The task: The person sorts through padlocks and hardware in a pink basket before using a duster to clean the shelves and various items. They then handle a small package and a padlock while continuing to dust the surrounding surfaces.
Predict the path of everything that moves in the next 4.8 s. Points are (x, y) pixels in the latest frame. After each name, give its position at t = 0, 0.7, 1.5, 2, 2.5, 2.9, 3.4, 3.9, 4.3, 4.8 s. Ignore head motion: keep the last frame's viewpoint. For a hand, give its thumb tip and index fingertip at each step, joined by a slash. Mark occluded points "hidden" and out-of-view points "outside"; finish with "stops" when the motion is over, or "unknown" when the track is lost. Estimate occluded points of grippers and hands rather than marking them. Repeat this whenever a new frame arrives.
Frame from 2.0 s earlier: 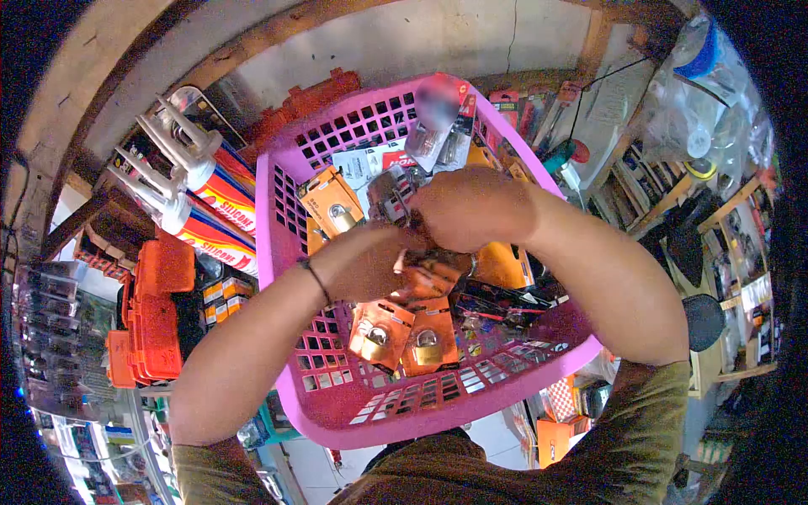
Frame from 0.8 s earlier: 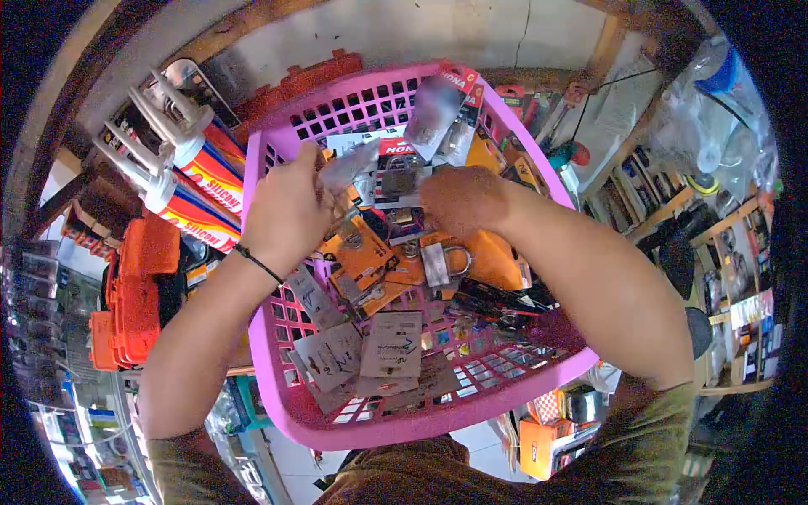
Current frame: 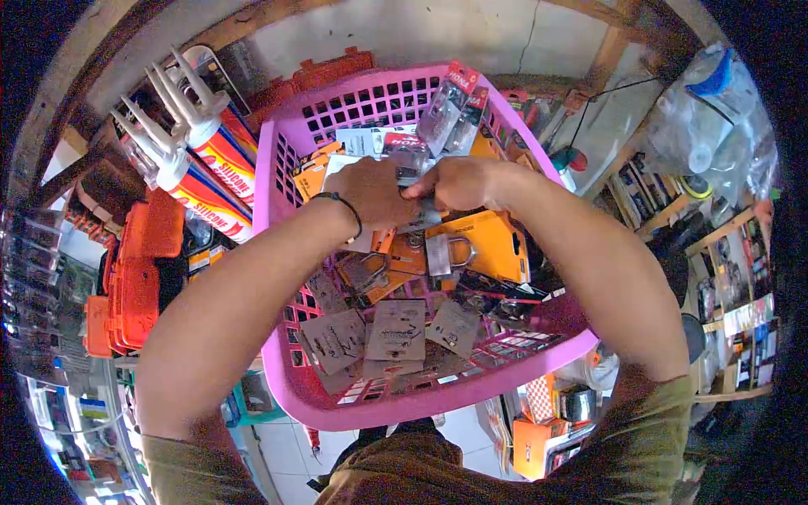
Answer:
small padlock in black and blue pack: hidden hidden (412, 285) (411, 277) (431, 259) hidden hidden hidden hidden hidden
red and white HONA padlock pack: (353, 208) (362, 215) (371, 219) (377, 181) (347, 213) (374, 230) (380, 194) (459, 137) (441, 181) hidden
red and white HONA padlock pack: (405, 157) (406, 156) (400, 163) (390, 162) stops
brass padlock on orange card: (316, 173) (316, 173) (316, 173) (316, 173) (319, 188) (322, 199) (326, 211) (339, 204) (339, 187) (339, 163)
large silver padlock on yellow-orange card: (476, 249) (476, 249) (476, 249) (464, 249) (454, 248) (446, 248) (472, 254) stops
left hand: (410, 205)/(392, 187) (377, 168)/(361, 162) (386, 233)/(369, 209) (387, 217)/(371, 209) (346, 180)/(345, 180) (360, 190)/(360, 182) (364, 163)/(369, 146) (334, 203)/(318, 173) (359, 176)/(341, 186) (323, 183)/(323, 166)
right hand: (443, 205)/(409, 200) (434, 187)/(433, 169) (431, 178)/(432, 160) (402, 298)/(383, 217) (445, 274)/(430, 245) (468, 296)/(471, 243) (402, 220)/(402, 185) (462, 149)/(484, 123) (451, 152)/(455, 95) (439, 192)/(437, 145)

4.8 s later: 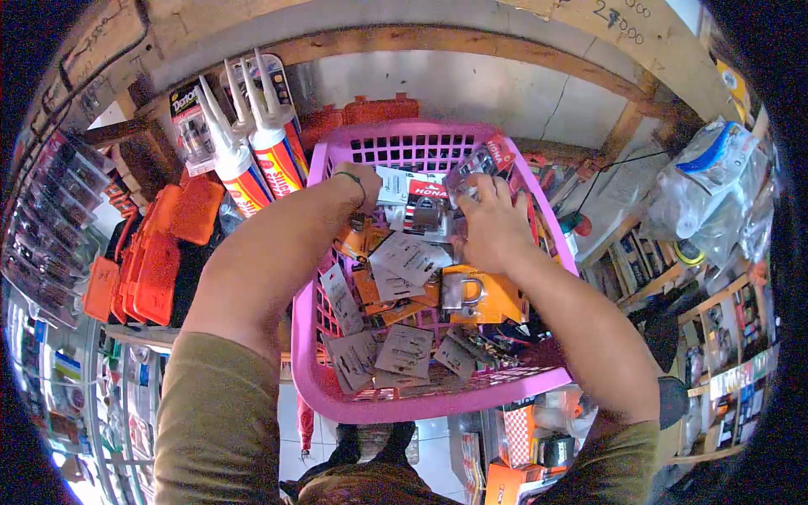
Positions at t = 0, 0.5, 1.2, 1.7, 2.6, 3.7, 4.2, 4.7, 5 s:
small padlock in black and blue pack: hidden hidden hidden hidden hidden hidden (499, 252) (468, 309) (451, 338)
brass padlock on orange card: (382, 196) (390, 172) (416, 251) stops
left hand: (360, 211)/(360, 196) (397, 164)/(382, 157) (406, 159)/(404, 171) (386, 198)/(382, 198) (393, 160)/(392, 170) (458, 203)/(457, 193) (503, 258)/(505, 229) (446, 358)/(459, 341) (462, 300)/(465, 295)
right hand: (463, 237)/(467, 197) (469, 230)/(474, 194) (463, 237)/(463, 209) (464, 236)/(464, 210) (458, 254)/(454, 220) (455, 175)/(460, 210) (505, 223)/(502, 224) (524, 324)/(532, 310) (522, 321)/(529, 311)

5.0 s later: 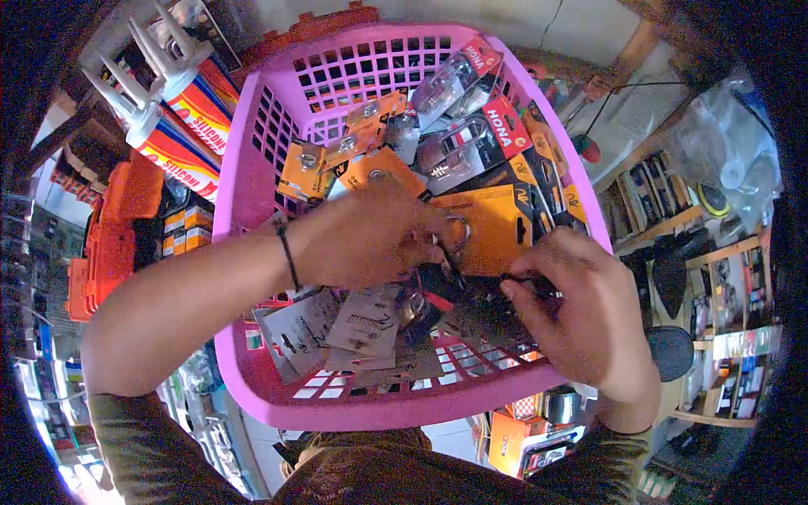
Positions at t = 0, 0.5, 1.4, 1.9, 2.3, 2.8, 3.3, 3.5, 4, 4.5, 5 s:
small padlock in black and blue pack: (423, 303) (418, 287) (419, 236) hidden hidden hidden hidden hidden (424, 243) (462, 237) (465, 238)
small padlock on orange card: (300, 333) (300, 333) (300, 333) (306, 347) (344, 304) (301, 342) (323, 317) (333, 304) (327, 308) stops
small padlock on orange card: (367, 321) (367, 321) (355, 337) (359, 241) (374, 238) (368, 259) (362, 261) (352, 253) (345, 257) stops
left hand: (434, 252)/(440, 243) (364, 354)/(381, 280) (365, 213)/(371, 202) (269, 346)/(287, 324) (325, 266)/(336, 256) (263, 345)/(274, 343) (293, 287)/(310, 242) (303, 291)/(334, 228) (289, 248)/(297, 218) (389, 223)/(410, 152) (349, 161)/(343, 143)
right hand: (521, 287)/(533, 272) (518, 295)/(527, 275) (382, 328)/(371, 315) (363, 259)/(379, 251) (389, 257)/(392, 244) (368, 285)/(357, 249) (377, 268)/(350, 252) (369, 253)/(352, 236) (437, 231)/(451, 205) (479, 210)/(496, 191) (478, 209)/(492, 189)

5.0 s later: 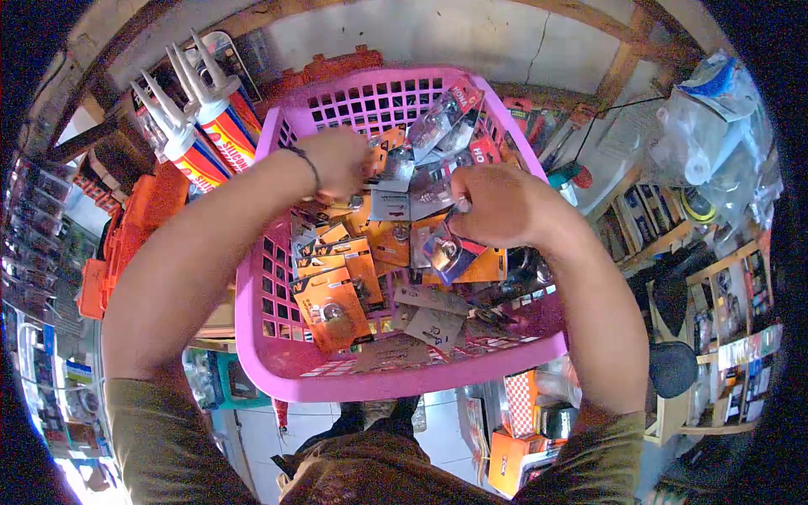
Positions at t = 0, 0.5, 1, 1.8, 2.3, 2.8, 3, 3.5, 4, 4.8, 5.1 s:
small padlock in black and blue pack: (451, 250) (400, 264) stops
red and white HONA padlock pack: (444, 181) (438, 187) (426, 182) (420, 204) (419, 203) (421, 208) (420, 206) (419, 206) (421, 207) (411, 209) (413, 213)
brass padlock on orange card: hidden hidden (367, 191) hidden hidden hidden hidden hidden (332, 188) stops
left hand: (355, 187)/(350, 172) (376, 206)/(373, 201) (353, 180)/(355, 173) (411, 171)/(400, 152) (399, 173)/(395, 153) (394, 172)/(387, 152) (389, 177)/(387, 159) (382, 210)/(391, 189) (380, 277)/(361, 262) (343, 286)/(333, 272) (342, 278)/(337, 271)
right hand: (458, 222)/(471, 207) (465, 205)/(465, 182) (468, 173)/(460, 154) (467, 191)/(465, 178) (466, 201)/(472, 193) (461, 210)/(471, 189) (467, 204)/(475, 188) (458, 206)/(474, 195) (473, 204)/(471, 183) (457, 214)/(447, 179) (451, 236)/(431, 186)

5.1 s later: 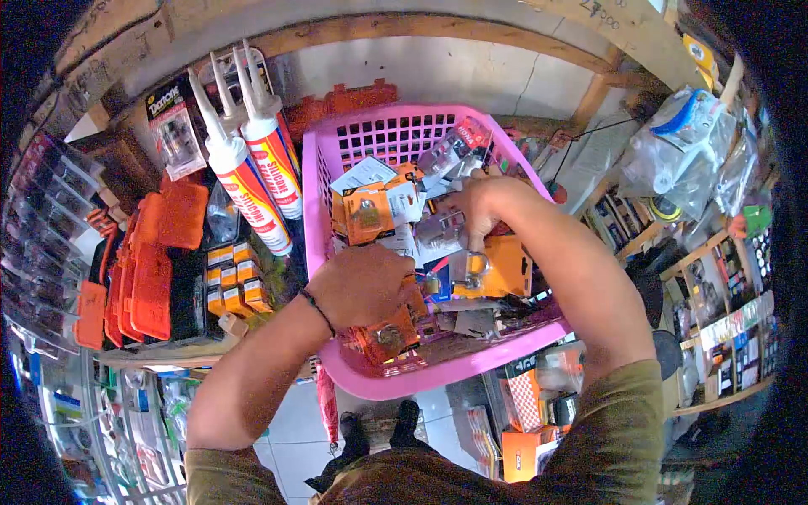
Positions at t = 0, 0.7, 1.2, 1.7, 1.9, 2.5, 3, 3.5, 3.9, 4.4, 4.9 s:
small padlock in black and blue pack: (434, 279) (434, 279) (434, 279) (434, 279) (434, 279) (434, 279) (434, 279) (434, 279) (427, 284) (434, 258) (457, 195)
red and white HONA padlock pack: (442, 232) (510, 208) (477, 210) (474, 206) (465, 200) (463, 195) (450, 200) (467, 182) stops
left hand: (405, 288)/(396, 283) (405, 286)/(396, 276) (391, 276)/(389, 267) (398, 276)/(389, 267) (397, 277)/(388, 268) (399, 276)/(391, 266) (400, 278)/(384, 268) (400, 279)/(377, 265) (392, 257)/(378, 251) (397, 226)/(386, 225) (407, 252)/(388, 242)
right hand: (480, 249)/(454, 209) (553, 227)/(527, 185) (516, 224)/(497, 185) (488, 210)/(503, 198) (498, 212)/(492, 195) (504, 206)/(473, 171) (481, 196)/(457, 175) (434, 265)/(424, 243) (424, 273)/(427, 253) (428, 224)/(431, 229) (469, 177)/(467, 179)

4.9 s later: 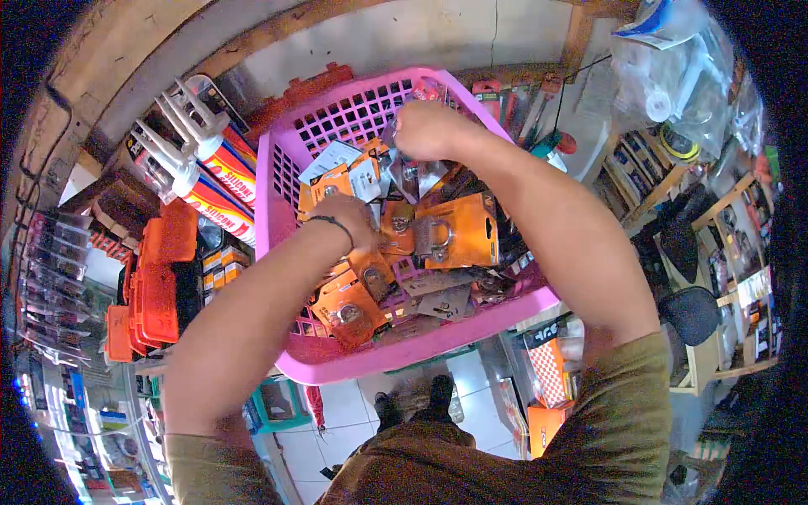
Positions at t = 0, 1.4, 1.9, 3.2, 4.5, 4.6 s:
black feather duster with red handle: (314, 405) (314, 405) (276, 333) (343, 392) (346, 365) (345, 392)
small padlock in black and blue pack: (401, 164) (241, 353) (266, 463) hidden (205, 409) (194, 408)
left hand: (370, 232)/(353, 224) (326, 344)/(345, 340) (242, 450)/(270, 434) (210, 398)/(230, 365) (191, 398)/(213, 363) (194, 396)/(211, 364)
right hand: (409, 142)/(414, 144) (338, 314)/(321, 276) (289, 364)/(283, 375) (434, 447)/(445, 444) (419, 443)/(432, 437) (431, 440)/(437, 434)

